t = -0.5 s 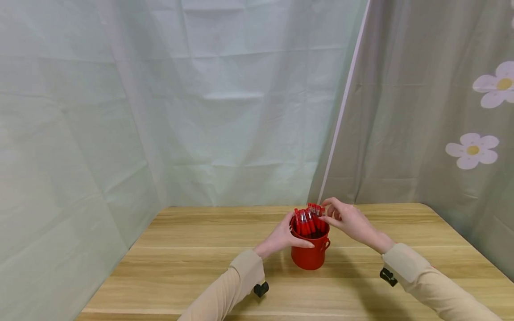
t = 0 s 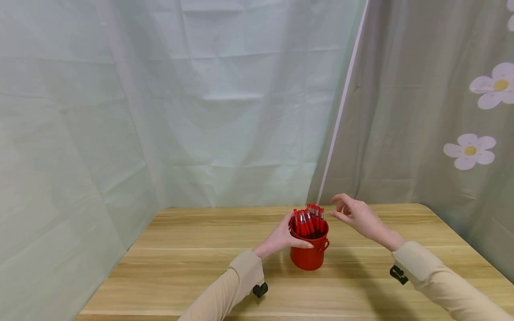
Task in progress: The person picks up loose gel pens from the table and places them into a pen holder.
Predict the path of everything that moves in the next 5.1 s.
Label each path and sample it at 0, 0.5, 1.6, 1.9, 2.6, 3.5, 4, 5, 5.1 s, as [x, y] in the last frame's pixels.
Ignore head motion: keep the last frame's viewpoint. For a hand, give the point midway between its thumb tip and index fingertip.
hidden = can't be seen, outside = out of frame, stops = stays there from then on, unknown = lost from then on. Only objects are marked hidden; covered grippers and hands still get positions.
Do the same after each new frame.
red gel pen: [403, 250] [403, 250] [403, 250] [403, 250] hidden [398, 247] [392, 238] [380, 227] [377, 226]
right hand: [324, 210] [334, 213] [363, 233] [367, 234] unknown

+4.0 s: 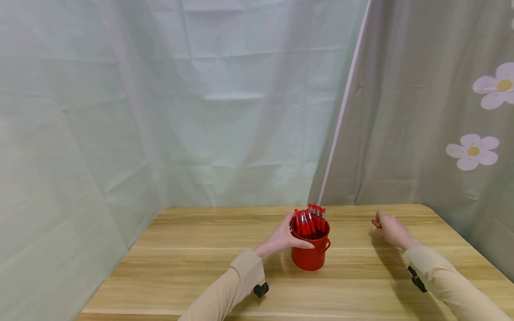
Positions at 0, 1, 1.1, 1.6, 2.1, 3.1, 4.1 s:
red gel pen: [394, 239] [382, 228] [378, 226] [365, 218] [354, 211] [347, 197] [335, 196]
right hand: [368, 228] [355, 212] [352, 211] [341, 205] [335, 197] [335, 181] [326, 180]

